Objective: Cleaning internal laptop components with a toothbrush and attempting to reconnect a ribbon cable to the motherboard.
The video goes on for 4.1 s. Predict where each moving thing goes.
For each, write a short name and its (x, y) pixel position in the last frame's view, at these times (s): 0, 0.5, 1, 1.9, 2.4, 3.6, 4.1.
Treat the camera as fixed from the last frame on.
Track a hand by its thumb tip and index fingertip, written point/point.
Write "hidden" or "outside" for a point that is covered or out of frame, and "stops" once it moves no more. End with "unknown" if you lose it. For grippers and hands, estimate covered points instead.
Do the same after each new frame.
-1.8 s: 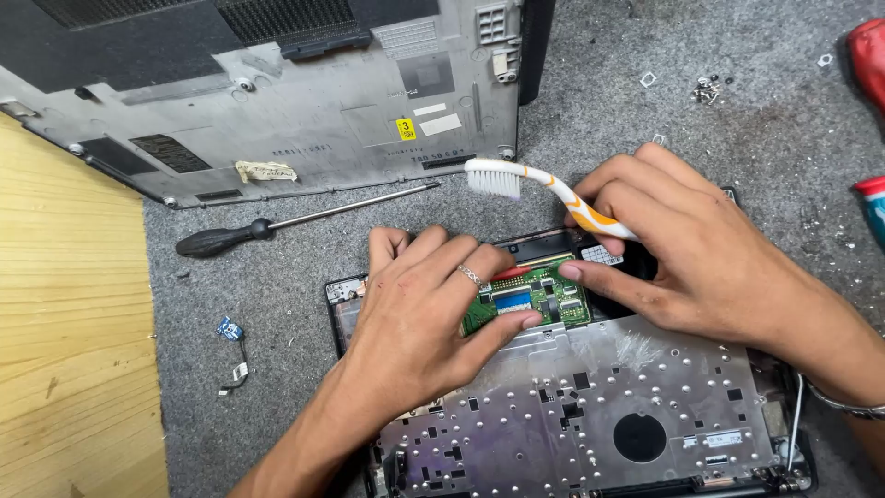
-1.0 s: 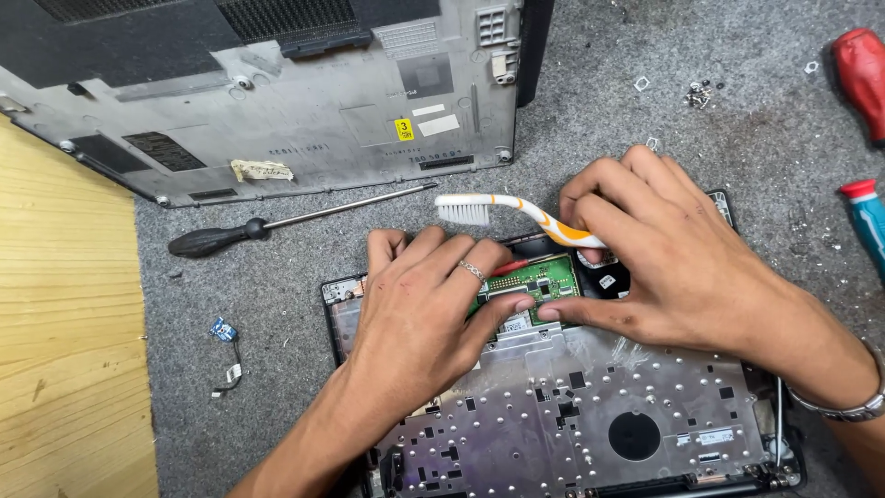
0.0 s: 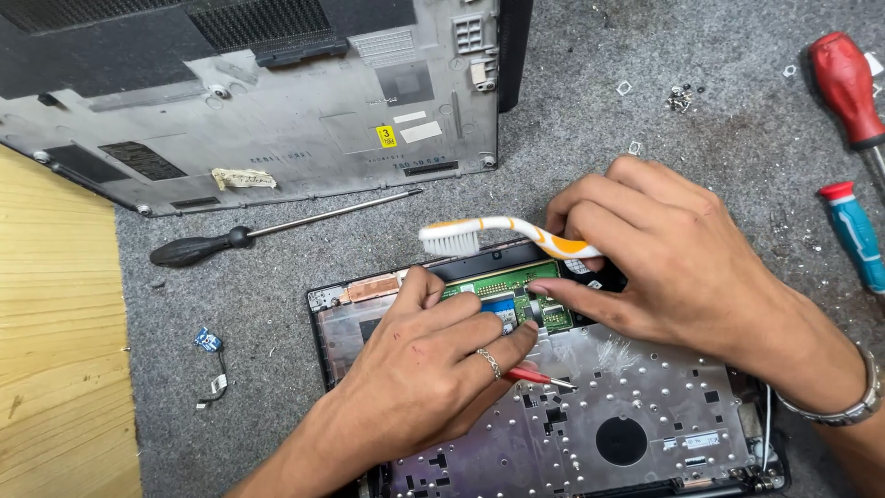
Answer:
white and orange toothbrush: (560, 246) (555, 308) (558, 312) (577, 291) (578, 288) (570, 240) (559, 246)
thin red precision screwdriver: (523, 373) (523, 371) (524, 370) (525, 365) (538, 360) (472, 313) (493, 328)
left hand: (524, 353)/(531, 332) (521, 351)/(519, 337) (522, 354)/(506, 344) (538, 361)/(530, 300) (511, 362)/(534, 294) (483, 311)/(468, 299) (480, 297)/(479, 292)
right hand: (528, 288)/(563, 239) (520, 263)/(585, 266) (521, 288)/(595, 277) (536, 277)/(613, 265) (540, 278)/(613, 263) (539, 282)/(581, 246) (530, 290)/(572, 243)

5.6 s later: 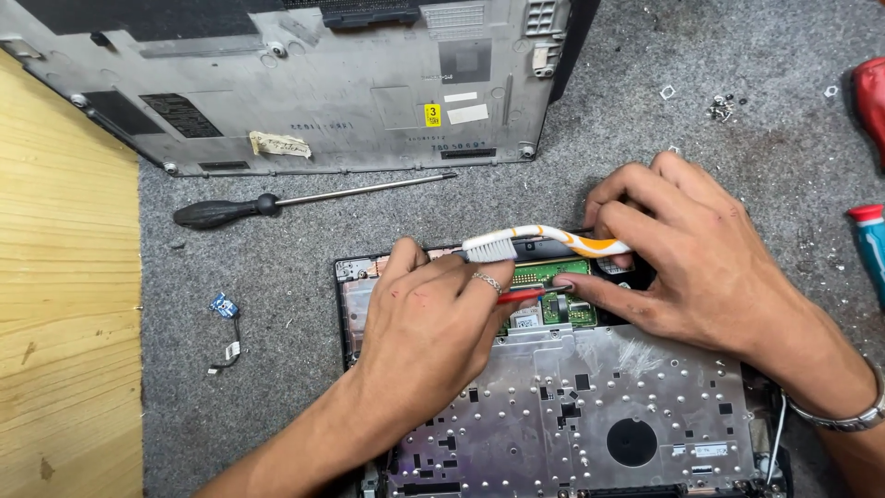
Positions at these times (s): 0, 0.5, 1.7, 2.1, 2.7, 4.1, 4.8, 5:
white and orange toothbrush: (589, 246) (591, 247) (602, 222) (721, 135) (628, 275) (565, 316) (659, 291) (649, 323)
thin red precision screwdriver: (514, 296) (509, 318) (489, 297) (478, 263) (433, 202) (445, 202) (447, 205) (448, 208)
left hand: (507, 294)/(503, 274) (524, 316)/(510, 283) (488, 289)/(487, 277) (476, 273)/(465, 261) (427, 211)/(418, 219) (434, 207)/(415, 219) stops
right hand: (561, 286)/(599, 239) (561, 287)/(600, 236) (570, 249)/(605, 216) (725, 172)/(726, 136) (681, 280)/(642, 282) (590, 333)/(577, 317) (706, 317)/(674, 297) (684, 324)/(663, 309)

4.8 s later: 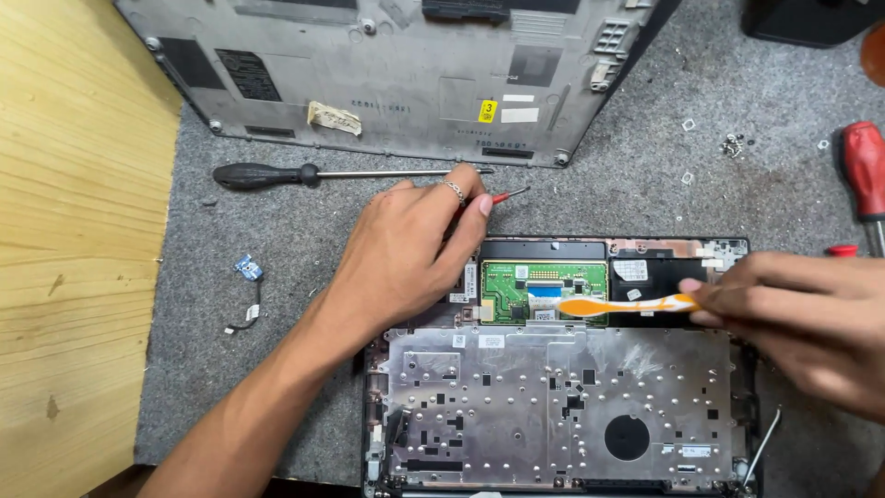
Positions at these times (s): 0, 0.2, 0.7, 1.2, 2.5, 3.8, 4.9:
white and orange toothbrush: (672, 303) (661, 331) (699, 317) (699, 269) (811, 214) (801, 264) (801, 264)
thin red precision screwdriver: (492, 199) (492, 203) (496, 206) (498, 205) (498, 204) (463, 211) (504, 214)
teal screwdriver with red cap: (842, 253) (842, 253) (842, 253) hidden hidden (857, 298) (884, 217)
left hand: (483, 203)/(461, 213) (482, 206)/(463, 215) (485, 210)/(466, 216) (487, 210)/(469, 216) (487, 207)/(466, 218) (480, 211)/(465, 216) (467, 187)/(475, 175)
right hand: (719, 327)/(690, 308) (695, 334)/(675, 320) (724, 322)/(701, 302) (717, 294)/(708, 274) (779, 241)/(784, 219) (822, 276)/(847, 265) (847, 193)/(833, 157)

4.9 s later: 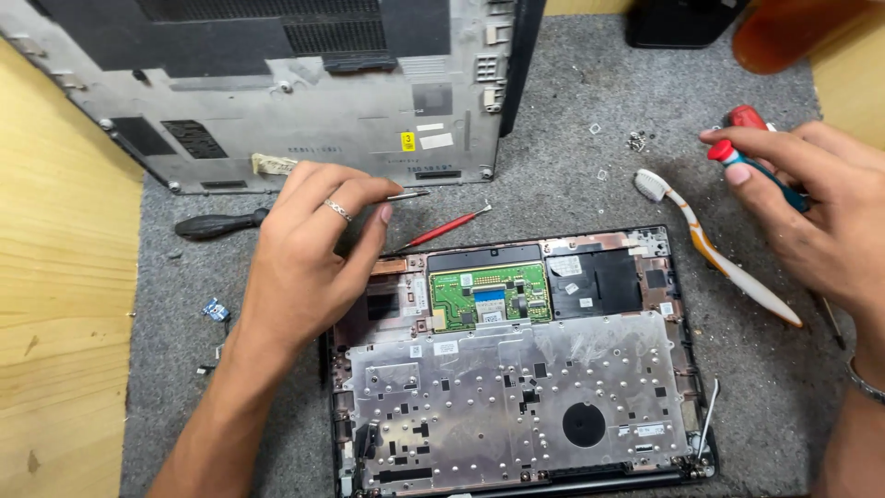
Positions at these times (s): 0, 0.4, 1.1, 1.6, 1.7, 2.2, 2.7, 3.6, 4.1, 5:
white and orange toothbrush: (702, 242) (702, 242) (702, 242) (702, 242) (702, 242) (702, 242) (702, 242) (705, 200) (714, 196) hidden
thin red precision screwdriver: (444, 228) (444, 228) (444, 228) (444, 228) (444, 228) (444, 228) (452, 209) (628, 86) (623, 93) (613, 103)
teal screwdriver with red cap: (767, 183) (728, 184) (713, 176) (701, 170) stops
left hand: (386, 205)/(392, 193) (261, 191)/(269, 186) (257, 223)/(272, 203) (373, 343)/(381, 251) (399, 353)/(406, 254) (405, 311)/(413, 254) (434, 228)/(431, 214) (642, 59)/(642, 75) (631, 71)/(636, 86) (624, 84)/(628, 95)
right hand: (732, 167)/(716, 137) (695, 190)/(676, 152) unknown

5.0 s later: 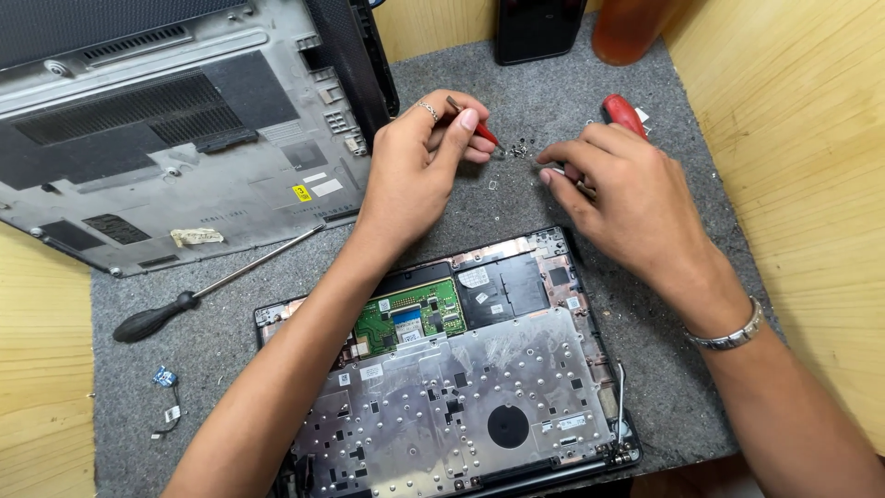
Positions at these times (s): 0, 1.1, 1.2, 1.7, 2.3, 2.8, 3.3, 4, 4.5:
thin red precision screwdriver: (480, 129) (453, 198) (435, 242) (420, 295) (437, 301) (441, 303) (441, 304) (440, 318) (431, 322)
left hand: (473, 113)/(486, 120) (432, 185)/(458, 186) (411, 229)/(435, 231) (400, 281)/(416, 280) (418, 288)/(429, 288) (423, 291)/(433, 293) (426, 295)/(435, 293) (425, 318)/(437, 313) (420, 323)/(426, 314)
right hand: (545, 175)/(543, 161) (515, 172)/(522, 149) (510, 189)/(514, 174) (493, 339)/(506, 325) (492, 338)/(501, 327) (491, 336)/(503, 324) (477, 348)/(491, 318) (473, 342)/(491, 327) (471, 339)/(489, 328)

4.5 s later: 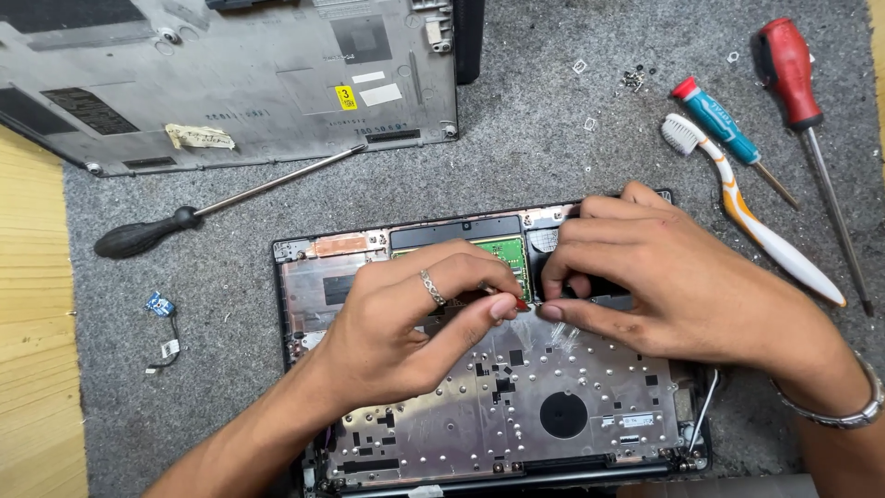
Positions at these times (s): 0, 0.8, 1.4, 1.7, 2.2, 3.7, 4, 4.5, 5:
thin red precision screwdriver: (512, 300) (521, 290) (524, 300) (525, 300) (531, 301) (525, 295) stops
right hand: (542, 319)/(560, 306) (567, 307)/(590, 309) (568, 308)/(590, 309) (567, 308)/(589, 308) (563, 312)/(584, 304) (565, 312)/(564, 292) (567, 312)/(564, 291) (566, 310)/(560, 291) (580, 310)/(550, 302)

